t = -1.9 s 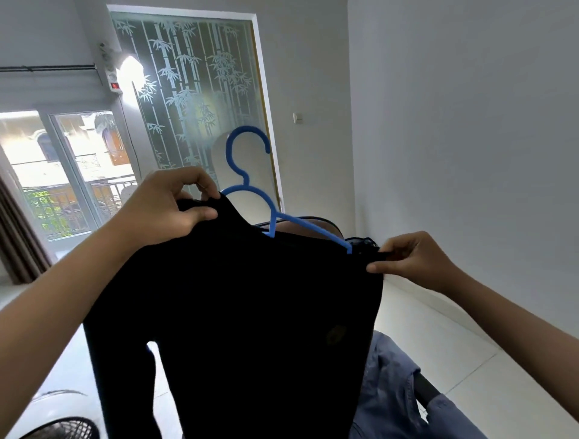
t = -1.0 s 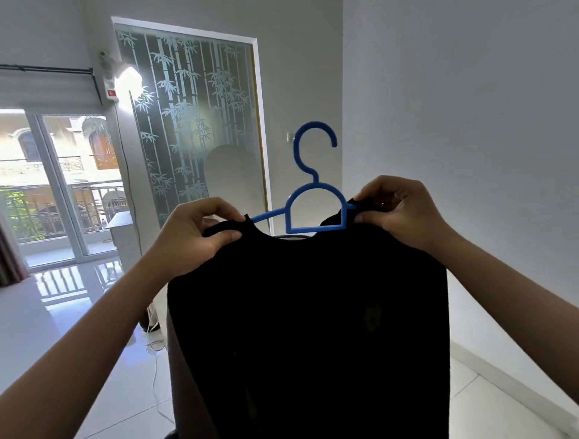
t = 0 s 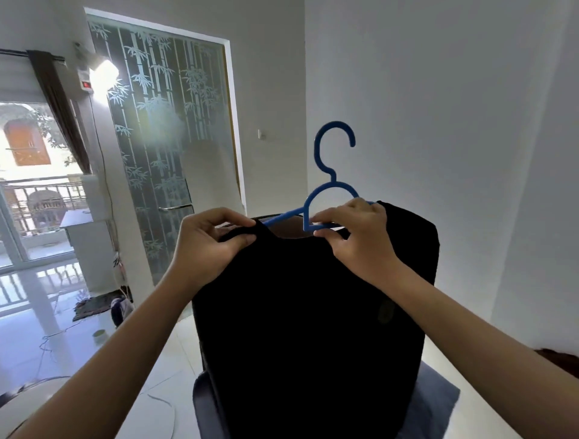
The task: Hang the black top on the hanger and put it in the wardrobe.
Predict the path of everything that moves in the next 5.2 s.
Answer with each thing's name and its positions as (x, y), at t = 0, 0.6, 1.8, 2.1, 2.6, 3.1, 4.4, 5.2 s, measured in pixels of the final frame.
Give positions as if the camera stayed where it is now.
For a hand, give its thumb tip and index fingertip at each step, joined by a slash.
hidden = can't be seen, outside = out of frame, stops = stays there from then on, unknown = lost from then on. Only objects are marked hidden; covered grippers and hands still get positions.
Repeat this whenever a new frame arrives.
black long-sleeved top: (308, 335) outside hidden hidden hidden hidden hidden hidden
blue plastic hanger: (333, 192) outside hidden hidden hidden hidden hidden hidden
left hand: (253, 237)/(256, 223) (362, 277)/(388, 264) unknown
right hand: (319, 232)/(316, 219) (555, 279)/(540, 254) unknown

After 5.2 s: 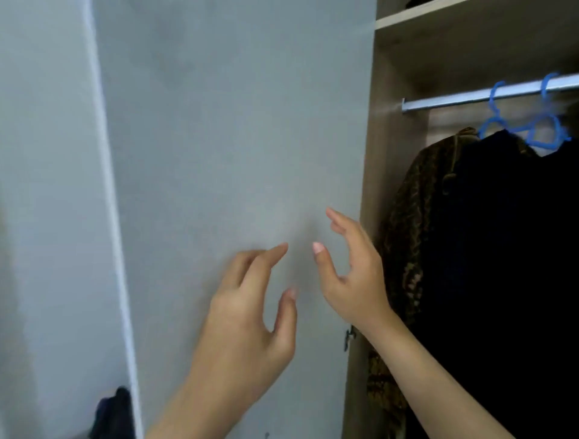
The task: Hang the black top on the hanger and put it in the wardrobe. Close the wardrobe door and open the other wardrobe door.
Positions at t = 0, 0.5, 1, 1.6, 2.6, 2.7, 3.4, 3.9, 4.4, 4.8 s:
white wardrobe door: (240, 208) (240, 208) (338, 388) outside (548, 284) (545, 290) hidden hidden hidden hidden
left hand: (292, 289)/(289, 244) (119, 344)/(109, 307) outside/(249, 426) outside outside outside outside unknown
right hand: (316, 243)/(327, 210) (137, 262)/(124, 205) (247, 313)/(235, 221) outside outside outside outside unknown

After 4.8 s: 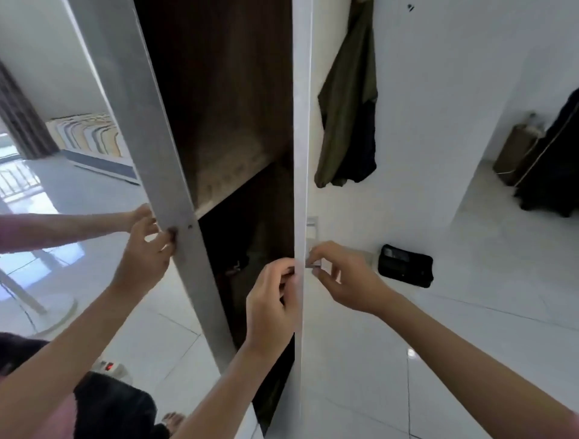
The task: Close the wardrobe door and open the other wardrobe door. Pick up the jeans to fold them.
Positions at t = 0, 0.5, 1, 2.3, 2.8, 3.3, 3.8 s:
white wardrobe door: (302, 190) (383, 148) (452, 109) (469, 129) hidden hidden hidden
left hand: (294, 275)/(296, 262) (399, 261)/(398, 239) (436, 220)/(435, 170) (342, 270)/(306, 251) unknown
right hand: (314, 267)/(307, 265) (413, 217)/(429, 182) (481, 174)/(500, 141) (385, 206)/(377, 177) outside unknown

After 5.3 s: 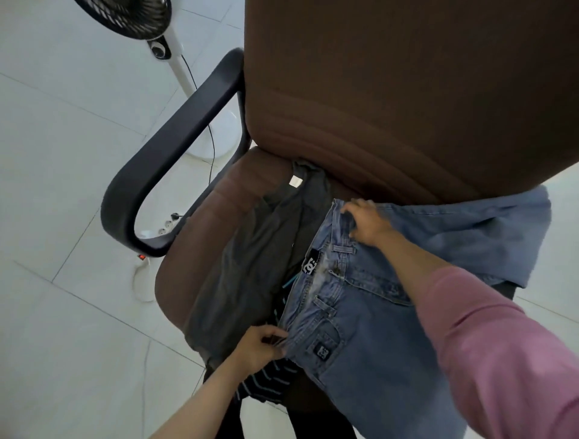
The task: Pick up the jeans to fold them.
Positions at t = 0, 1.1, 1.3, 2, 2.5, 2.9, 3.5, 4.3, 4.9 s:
blue jeans: (398, 308) (388, 339) (391, 360) hidden hidden hidden hidden hidden hidden
left hand: (286, 351)/(290, 338) (280, 353)/(291, 350) (286, 361)/(286, 353) unknown
right hand: (352, 236)/(343, 213) (442, 245)/(428, 219) (569, 292)/(556, 247) unknown

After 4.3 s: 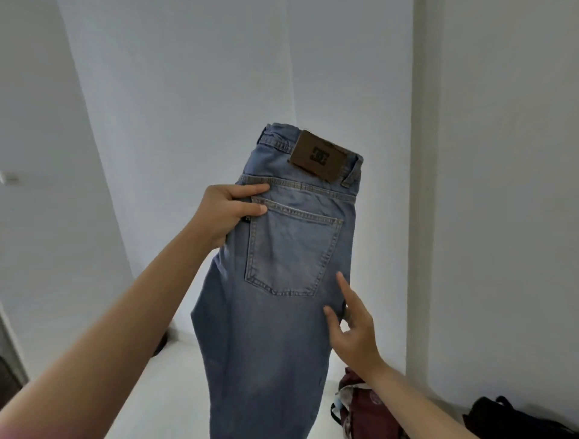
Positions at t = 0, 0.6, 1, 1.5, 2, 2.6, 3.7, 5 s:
blue jeans: (280, 290) (303, 332) (328, 339) (284, 342) (312, 371) (306, 369) (323, 380) (324, 364)
left hand: (268, 210)/(266, 184) (242, 247)/(250, 237) (247, 303)/(265, 278) (212, 268)/(209, 246) (256, 300)/(232, 266) (250, 294)/(251, 273) (266, 299)/(248, 252) (272, 294)/(269, 267)
right hand: (326, 304)/(336, 271) (345, 250)/(335, 237) (356, 245)/(353, 226) (342, 268)/(342, 254) (346, 298)/(348, 271) (369, 286)/(367, 283) (364, 274)/(379, 248) (365, 276)/(369, 258)

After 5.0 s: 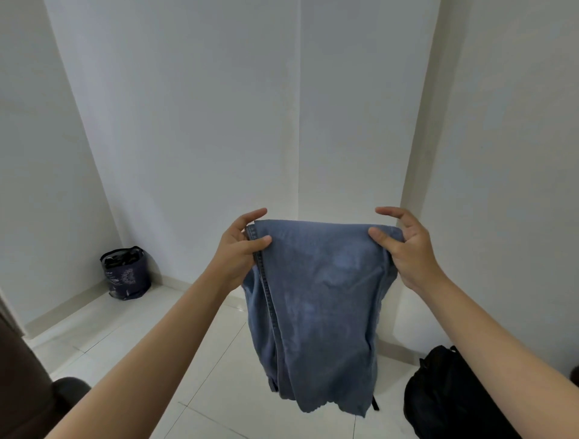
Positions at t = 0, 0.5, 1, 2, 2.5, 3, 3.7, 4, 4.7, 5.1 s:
blue jeans: (321, 308) (323, 314) (323, 309) (327, 315) (317, 330) (322, 310) (326, 278) (348, 274) (327, 300) (312, 295)
left hand: (273, 239)/(271, 212) (285, 237)/(283, 197) (282, 219)/(283, 189) (285, 247)/(290, 220) (287, 247)/(287, 235) (281, 226)/(281, 215) (248, 181)/(222, 155) (244, 271)/(215, 251) (279, 266)/(274, 232) (281, 246)/(277, 197)
right hand: (369, 229)/(377, 210) (374, 238)/(383, 218) (378, 231)/(380, 210) (379, 241)/(380, 223) (369, 259)/(374, 248) (381, 245)/(384, 234) (364, 166)/(369, 156) (349, 154)/(349, 140) (362, 171)/(375, 157) (388, 195)/(407, 182)

